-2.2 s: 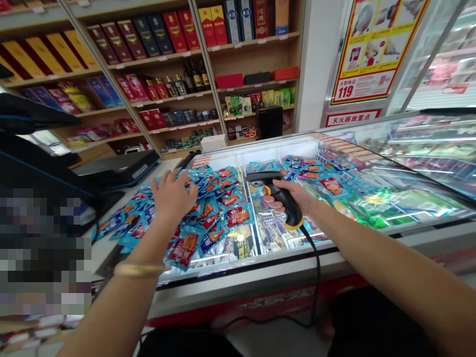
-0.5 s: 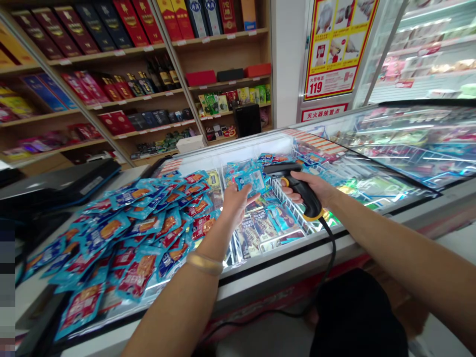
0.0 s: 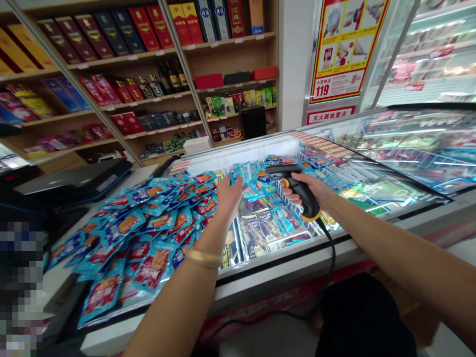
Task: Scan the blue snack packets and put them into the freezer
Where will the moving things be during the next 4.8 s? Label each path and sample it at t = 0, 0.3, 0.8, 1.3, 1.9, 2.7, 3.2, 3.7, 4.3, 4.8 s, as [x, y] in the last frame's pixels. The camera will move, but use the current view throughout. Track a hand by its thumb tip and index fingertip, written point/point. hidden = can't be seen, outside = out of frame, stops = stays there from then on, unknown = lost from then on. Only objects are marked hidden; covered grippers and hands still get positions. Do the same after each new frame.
black and yellow barcode scanner: [296, 184] [262, 192] [256, 190] [305, 172] [301, 174] [292, 188] [289, 193] [290, 190] [318, 182] [356, 185]
blue snack packet: [237, 178] [165, 175] hidden hidden hidden hidden hidden hidden hidden hidden
blue snack packet: hidden hidden hidden [261, 177] [256, 183] [243, 185] [244, 184] [222, 183] hidden hidden
left hand: [242, 176]/[241, 177] [170, 174]/[174, 164] [176, 191]/[168, 177] [263, 184]/[260, 170] [260, 191]/[258, 192] [235, 182]/[240, 184] [237, 180]/[240, 183] [222, 190]/[224, 174] [247, 199]/[241, 185] [327, 199]/[315, 178]
right hand: [289, 176]/[286, 183] [252, 183]/[251, 191] [248, 181]/[247, 189] [296, 162]/[293, 169] [294, 164]/[291, 170] [282, 181]/[281, 190] [280, 185]/[279, 195] [281, 182]/[279, 190] [309, 175]/[306, 181] [346, 175]/[344, 180]

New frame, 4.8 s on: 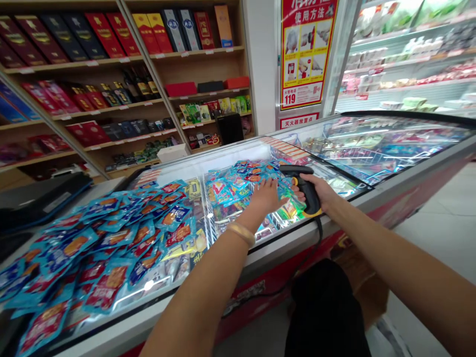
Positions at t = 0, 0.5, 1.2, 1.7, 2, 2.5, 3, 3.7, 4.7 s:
black and yellow barcode scanner: [305, 184] [292, 190] [280, 202] [280, 203] [280, 204] [273, 201] [263, 205] [329, 180] [270, 199]
blue snack packet: [276, 188] [236, 192] [229, 192] [231, 194] [233, 194] [220, 193] [176, 217] hidden hidden
blue snack packet: hidden hidden hidden hidden hidden hidden hidden [293, 179] [224, 192]
left hand: [288, 199]/[278, 180] [237, 189]/[234, 193] [238, 196]/[227, 190] [235, 195]/[232, 194] [236, 197]/[233, 197] [219, 193]/[220, 190] [183, 222]/[184, 210] [298, 183]/[292, 174] [224, 193]/[220, 192]
right hand: [297, 176]/[296, 181] [285, 182]/[283, 187] [272, 195]/[269, 201] [272, 195]/[268, 202] [270, 196]/[268, 202] [266, 192]/[264, 199] [254, 196]/[252, 203] [324, 171]/[320, 176] [264, 189]/[263, 196]

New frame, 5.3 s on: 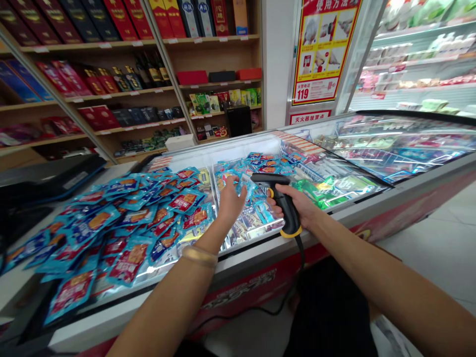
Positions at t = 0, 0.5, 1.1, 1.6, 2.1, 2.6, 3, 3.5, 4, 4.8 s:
black and yellow barcode scanner: [281, 197] [283, 198] [265, 201] [310, 162] [302, 159] [298, 154] [289, 163] [297, 180] [284, 196] [265, 220]
blue snack packet: [242, 186] [218, 179] [192, 200] hidden hidden hidden hidden hidden hidden hidden
bunch of blue snack packets: [266, 164] [266, 164] [266, 164] [266, 163] [267, 169] [269, 187] [269, 191] [265, 206] [265, 206] hidden
blue snack packet: hidden hidden hidden hidden hidden hidden hidden [255, 189] [233, 178] [221, 199]
left hand: [244, 187]/[240, 182] [217, 179]/[219, 168] [197, 201]/[196, 191] [258, 157]/[253, 150] [275, 165]/[271, 160] [279, 183]/[275, 175] [274, 183]/[274, 178] [259, 194]/[255, 182] [228, 189]/[233, 185] [226, 205]/[224, 197]
right hand: [272, 186]/[271, 194] [273, 186]/[272, 194] [256, 189]/[256, 198] [305, 155]/[302, 159] [297, 151]/[296, 155] [293, 146]/[289, 151] [280, 156]/[281, 159] [287, 173]/[284, 181] [277, 185]/[273, 196] [254, 210]/[252, 219]

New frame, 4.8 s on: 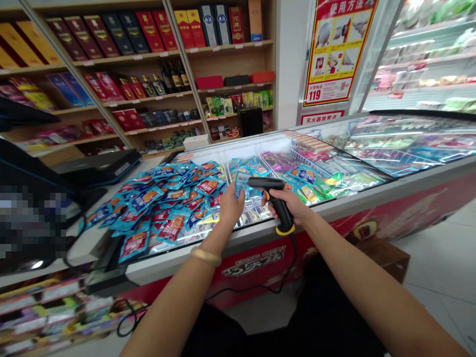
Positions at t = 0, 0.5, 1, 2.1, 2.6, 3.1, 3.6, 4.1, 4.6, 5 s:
black and yellow barcode scanner: [277, 199] [276, 200] [273, 196] [259, 199] [294, 185] [291, 190] [284, 199] [284, 199] [244, 208] [248, 208]
blue snack packet: [238, 185] [242, 186] [230, 184] [207, 198] hidden hidden hidden hidden hidden hidden
blue snack packet: hidden hidden hidden hidden [274, 193] [260, 188] [246, 184] [232, 181] [198, 209] hidden
left hand: [242, 190]/[240, 185] [245, 191]/[241, 186] [227, 186]/[230, 174] [215, 199]/[212, 186] [266, 200]/[275, 187] unknown
right hand: [268, 191]/[266, 199] [266, 188]/[266, 197] [264, 185]/[262, 193] [251, 188]/[250, 197] [288, 175]/[285, 182] [286, 181]/[282, 187] [273, 191]/[273, 199] [273, 191]/[273, 197] [233, 198]/[235, 207] [239, 198]/[239, 205]

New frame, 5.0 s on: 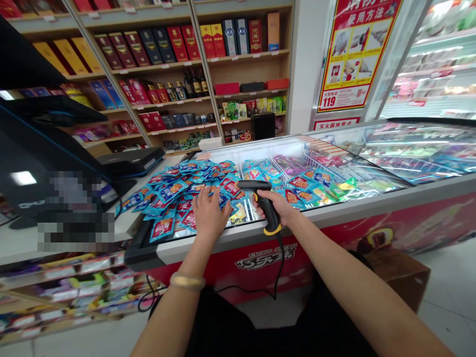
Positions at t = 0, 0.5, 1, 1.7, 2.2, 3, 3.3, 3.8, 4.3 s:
black and yellow barcode scanner: [264, 202] [318, 186] [317, 188] [316, 189] [316, 189] [315, 192] [302, 195] [300, 195] [260, 204]
blue snack packet: hidden hidden [291, 197] [279, 193] [283, 190] [266, 179] [264, 180] [254, 182] [199, 201]
left hand: [227, 202]/[220, 189] [301, 205]/[293, 187] [291, 208]/[288, 187] [277, 201]/[276, 189] [282, 195]/[287, 191] [273, 185]/[269, 184] [267, 188]/[267, 190] [255, 186]/[256, 182] [204, 207]/[205, 195]
right hand: [256, 192]/[256, 199] [312, 177]/[308, 183] [310, 178]/[309, 185] [309, 178]/[306, 185] [309, 179]/[307, 185] [309, 184]/[303, 189] [297, 187]/[294, 194] [294, 187]/[290, 193] [252, 195]/[250, 201]

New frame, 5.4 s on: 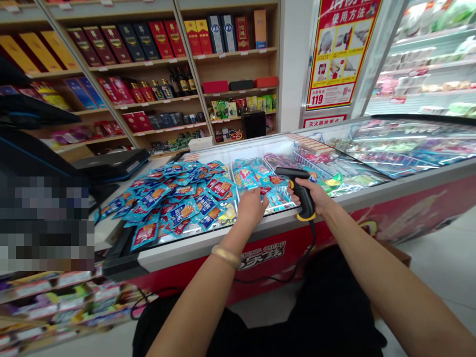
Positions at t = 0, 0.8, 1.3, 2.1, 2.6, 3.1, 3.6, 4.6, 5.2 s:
black and yellow barcode scanner: [300, 189] [288, 198] [286, 197] [250, 203] [297, 186] [303, 183] [298, 191] stops
blue snack packet: [264, 192] [244, 187] [237, 186] [177, 212] hidden hidden hidden hidden hidden
blue snack packet: hidden hidden hidden hidden hidden [273, 186] [248, 180] hidden [257, 183]
left hand: [264, 196]/[264, 195] [237, 181]/[241, 187] [235, 183]/[237, 184] [182, 212]/[183, 201] [259, 196]/[257, 182] [284, 194]/[273, 186] [253, 183]/[250, 180] unknown
right hand: [293, 180]/[291, 185] [278, 191]/[278, 197] [276, 190]/[275, 196] [239, 195]/[241, 203] [290, 176]/[288, 182] [297, 174]/[295, 180] [288, 181]/[287, 188] [289, 185]/[286, 190] [290, 185]/[288, 191]

